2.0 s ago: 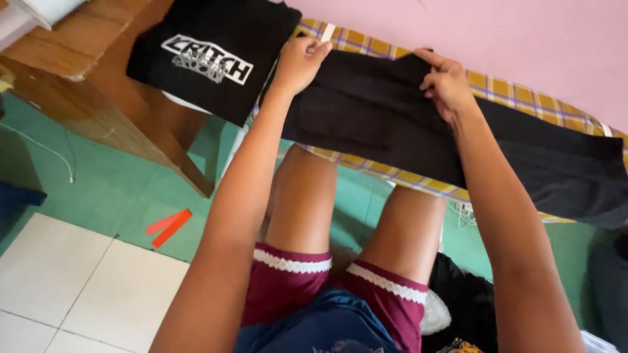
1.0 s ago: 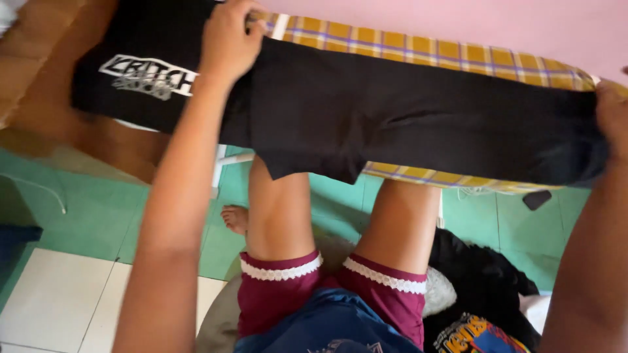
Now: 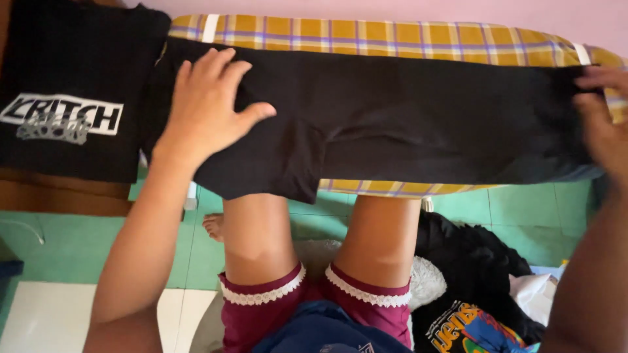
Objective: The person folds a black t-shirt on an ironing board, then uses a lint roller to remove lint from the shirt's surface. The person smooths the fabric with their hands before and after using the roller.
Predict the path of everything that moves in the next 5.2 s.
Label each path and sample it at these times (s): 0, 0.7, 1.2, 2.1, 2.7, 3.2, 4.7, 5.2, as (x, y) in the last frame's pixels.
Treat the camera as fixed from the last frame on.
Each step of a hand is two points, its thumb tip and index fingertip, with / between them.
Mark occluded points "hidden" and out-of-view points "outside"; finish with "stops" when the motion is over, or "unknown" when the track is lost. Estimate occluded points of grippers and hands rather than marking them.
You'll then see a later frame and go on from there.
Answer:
left hand: (270, 111)/(244, 65) (270, 126)/(243, 77) (246, 126)/(208, 82) (245, 106)/(205, 65) (245, 101)/(233, 65) (212, 88)/(227, 80) (234, 83)/(227, 57) (264, 108)/(233, 53)
right hand: (553, 96)/(562, 72) (465, 87)/(472, 47) (194, 82)/(167, 43) (184, 56)/(174, 32) (525, 99)/(543, 64) (483, 121)/(484, 101) (282, 94)/(285, 55) (477, 103)/(496, 70)

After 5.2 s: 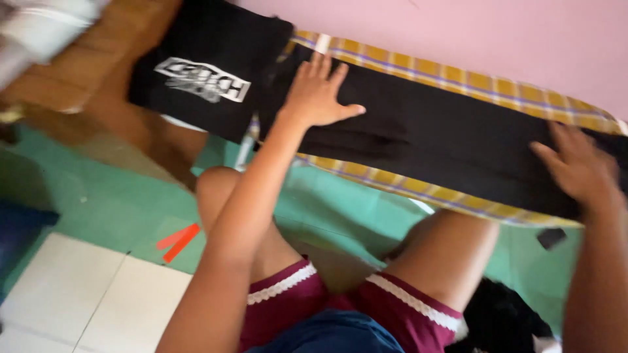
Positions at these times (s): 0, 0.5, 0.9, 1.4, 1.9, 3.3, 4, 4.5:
left hand: (363, 108)/(345, 63) (340, 94)/(324, 59) (349, 93)/(343, 73) (372, 124)/(359, 78) (371, 103)/(358, 72) (362, 80)/(356, 49) (365, 97)/(354, 65) (361, 96)/(352, 65)
right hand: (536, 145)/(553, 124) (589, 158)/(617, 148) (439, 123)/(454, 85) (417, 137)/(424, 99) (604, 150)/(622, 133) unknown

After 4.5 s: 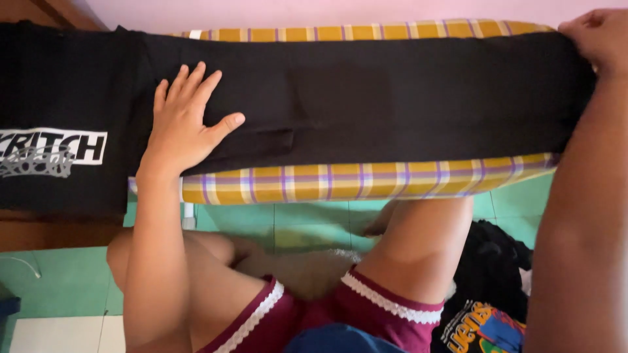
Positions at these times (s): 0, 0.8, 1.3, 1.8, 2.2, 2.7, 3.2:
left hand: (239, 114)/(219, 74) (243, 116)/(217, 70) (249, 121)/(217, 71) (249, 123)/(194, 61) (256, 91)/(229, 43) stops

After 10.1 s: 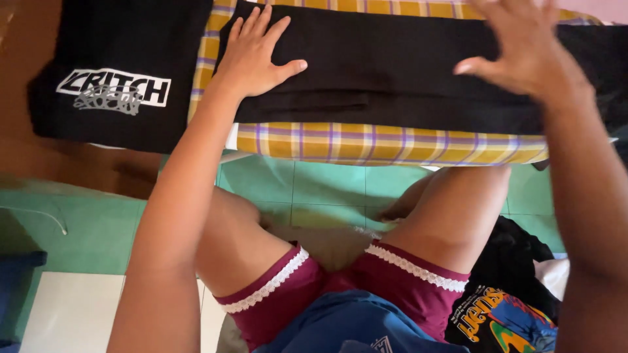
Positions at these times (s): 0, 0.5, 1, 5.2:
right hand: (457, 70)/(471, 2) (472, 105)/(469, 59) (625, 104)/outside unknown

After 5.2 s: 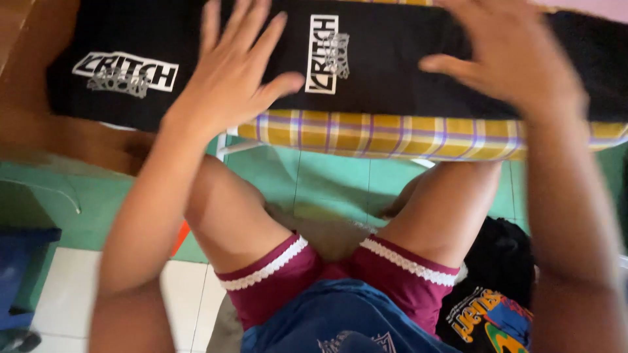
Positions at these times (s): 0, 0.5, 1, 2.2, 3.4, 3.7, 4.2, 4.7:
black t-shirt with white logo: (402, 61) (402, 61) (402, 61) (396, 79) (390, 51) stops
left hand: (299, 83)/(281, 19) (324, 65)/(311, 22) (328, 65)/(313, 23) (326, 63)/(312, 18) (323, 64)/(310, 32) (297, 40)/(286, 21) (318, 71)/(293, 21) (329, 74)/(313, 27)

